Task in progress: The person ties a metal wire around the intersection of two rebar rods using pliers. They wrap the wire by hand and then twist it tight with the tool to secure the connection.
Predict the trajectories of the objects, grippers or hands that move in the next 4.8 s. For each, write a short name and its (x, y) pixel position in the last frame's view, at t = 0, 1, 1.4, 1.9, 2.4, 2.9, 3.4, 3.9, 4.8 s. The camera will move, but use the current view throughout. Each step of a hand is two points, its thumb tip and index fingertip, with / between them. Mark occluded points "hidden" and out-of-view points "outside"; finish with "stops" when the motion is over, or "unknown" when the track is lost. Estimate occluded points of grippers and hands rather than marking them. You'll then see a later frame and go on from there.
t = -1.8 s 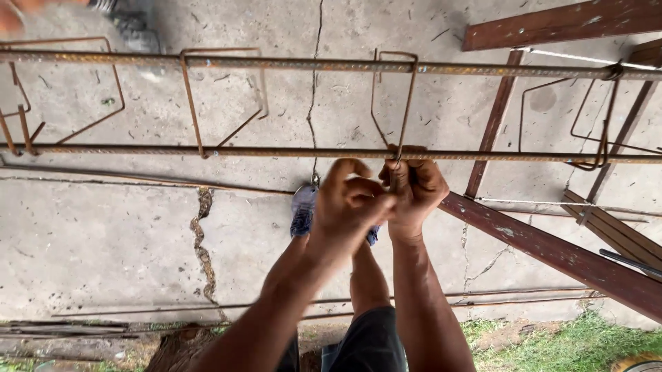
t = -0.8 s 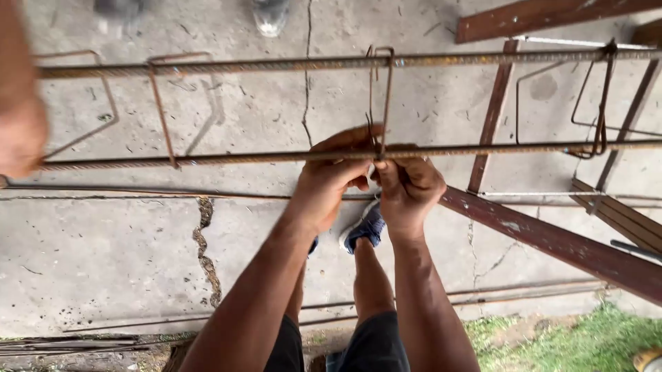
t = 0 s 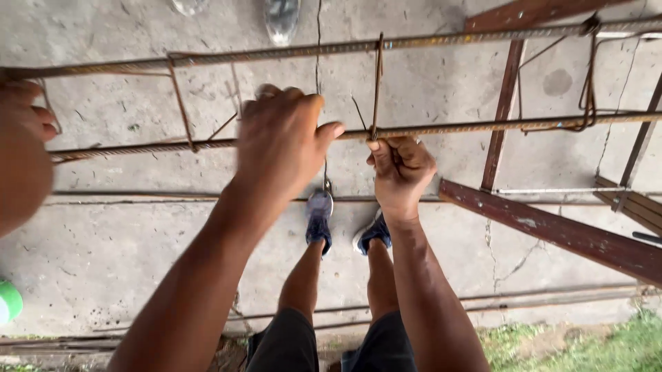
long steel tying pliers: (649, 239) (649, 239) (649, 239) (649, 239) (649, 239) (649, 239) (649, 239) (606, 244) (427, 267)
thin metal tie wire: (364, 122) (373, 133) (382, 130) (382, 133) (385, 148) (360, 154) (338, 158) (378, 152) (369, 160)
left hand: (346, 126)/(327, 126) (365, 118)/(367, 114) (377, 153)/(385, 136) (395, 146)/(385, 124) (391, 137)/(385, 133) (391, 133)/(370, 137) (352, 141)/(358, 141) (386, 129)/(378, 136) (393, 128)/(381, 141)
right hand: (373, 140)/(375, 150) (376, 139)/(375, 145) (383, 132)/(381, 145) (382, 135)/(381, 142) (384, 162)/(382, 165) (338, 173)/(318, 162) outside (544, 146)/(557, 140) (353, 314)/(355, 263)

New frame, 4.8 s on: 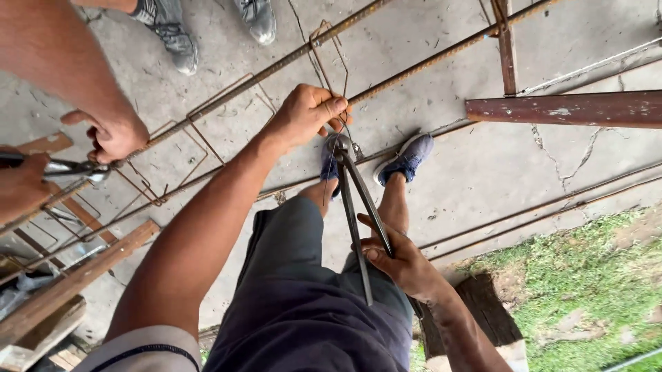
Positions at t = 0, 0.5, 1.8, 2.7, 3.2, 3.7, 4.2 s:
long steel tying pliers: (356, 207) (366, 189) (366, 170) (369, 170) (379, 148) (383, 160) (396, 178)
thin metal tie wire: (341, 132) (339, 131) (338, 127) (337, 124) (339, 125) (354, 113) (360, 122)
right hand: (367, 251)/(361, 214) (372, 245)/(370, 202) (358, 237)/(360, 198) (356, 229)/(357, 204) (369, 256)/(362, 231) (367, 242)/(360, 239) (405, 266)/(368, 237)

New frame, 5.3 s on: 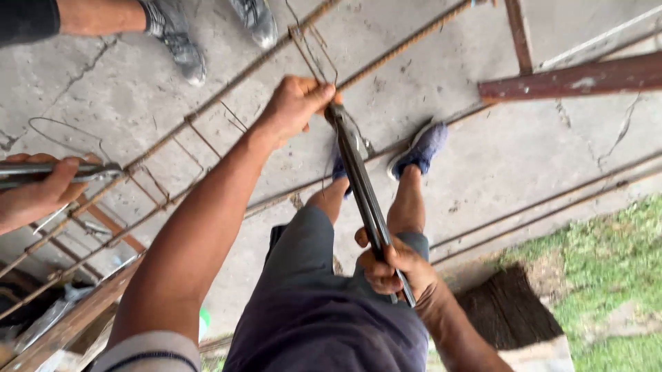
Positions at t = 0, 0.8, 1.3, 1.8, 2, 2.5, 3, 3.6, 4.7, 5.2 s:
long steel tying pliers: (366, 196) (364, 198) (380, 198) (390, 180) (403, 143) (534, 248) outside outside outside outside
thin metal tie wire: (350, 120) (348, 117) (353, 125) (344, 121) (340, 120) (517, 200) hidden hidden outside (610, 52)
left hand: (335, 86)/(331, 104) (333, 87)/(340, 98) (333, 85)/(330, 98) (336, 83)/(335, 99) (328, 85)/(327, 97) (508, 255)/(512, 182) outside (587, 198)/(596, 197) outside outside
right hand: (385, 253)/(361, 246) (395, 247)/(363, 250) (401, 274)/(390, 241) (415, 228)/(409, 217) (470, 196)/(467, 192) (494, 325)/(497, 309) outside outside outside (643, 82)/(603, 81)

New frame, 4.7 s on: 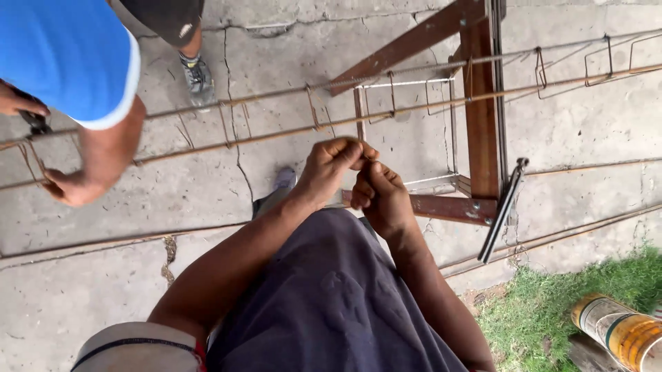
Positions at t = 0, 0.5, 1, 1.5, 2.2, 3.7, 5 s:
thin metal tie wire: (364, 157) (319, 150) (360, 158) (338, 148) (317, 140) (312, 129) (313, 126)
left hand: (362, 148)/(376, 152) (323, 123)/(331, 130) (339, 134)/(348, 137) (309, 136)/(294, 118) (319, 114)/(314, 125) (314, 114)/(316, 119) (314, 102)/(305, 84)
right hand: (372, 166)/(360, 176) (326, 162)/(319, 160) (372, 161)/(363, 161) (370, 200)/(363, 202) (312, 142)/(312, 142) (312, 134)/(313, 132) (313, 129)/(314, 133)

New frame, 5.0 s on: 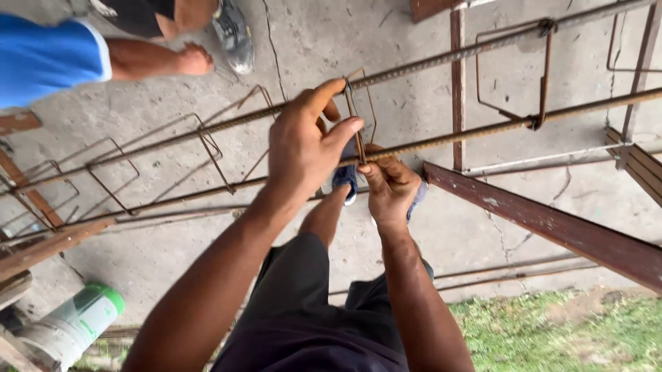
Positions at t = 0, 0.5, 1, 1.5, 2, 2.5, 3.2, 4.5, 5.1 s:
thin metal tie wire: (361, 150) (364, 151) (365, 160) (362, 168) (363, 162) (361, 157) (361, 155) (366, 156) (369, 162)
left hand: (356, 119)/(338, 84) (375, 130)/(363, 120) (356, 177)/(362, 163) (354, 177)/(358, 172) (353, 155)/(358, 149) (356, 167)/(362, 160) (354, 164)/(353, 168) (365, 143)/(361, 150) (368, 180)/(375, 158)
right hand: (360, 159)/(362, 161) (364, 159)/(367, 162) (363, 156)/(365, 163) (362, 157)/(364, 161) (362, 168)/(366, 159) (363, 161)/(369, 147) (364, 164)/(373, 148) (361, 164)/(370, 161) (360, 166)/(376, 164)

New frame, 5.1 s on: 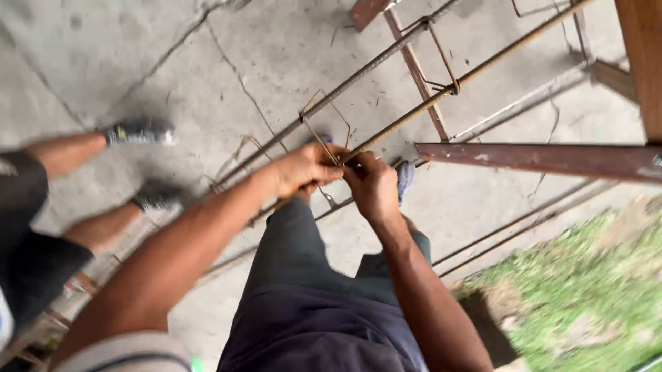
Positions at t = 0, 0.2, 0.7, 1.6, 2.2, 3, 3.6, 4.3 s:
long steel tying pliers: (631, 245) (631, 245) (631, 245) (631, 245) outside (339, 299) (341, 279) (357, 264)
thin metal tie wire: (342, 162) (348, 163) (348, 170) hidden hidden (349, 174) (344, 168) (348, 169)
left hand: (344, 176)/(348, 157) (355, 173)/(354, 161) (353, 168)/(351, 162) (350, 165)/(344, 171) (343, 154)/(350, 163) (347, 154)/(351, 164) stops
right hand: (336, 168)/(348, 162) (355, 176)/(361, 160) (354, 181)/(357, 185) (372, 200)/(382, 183) outside (362, 281)/(363, 252) (365, 271)/(367, 238) (371, 266)/(372, 253)

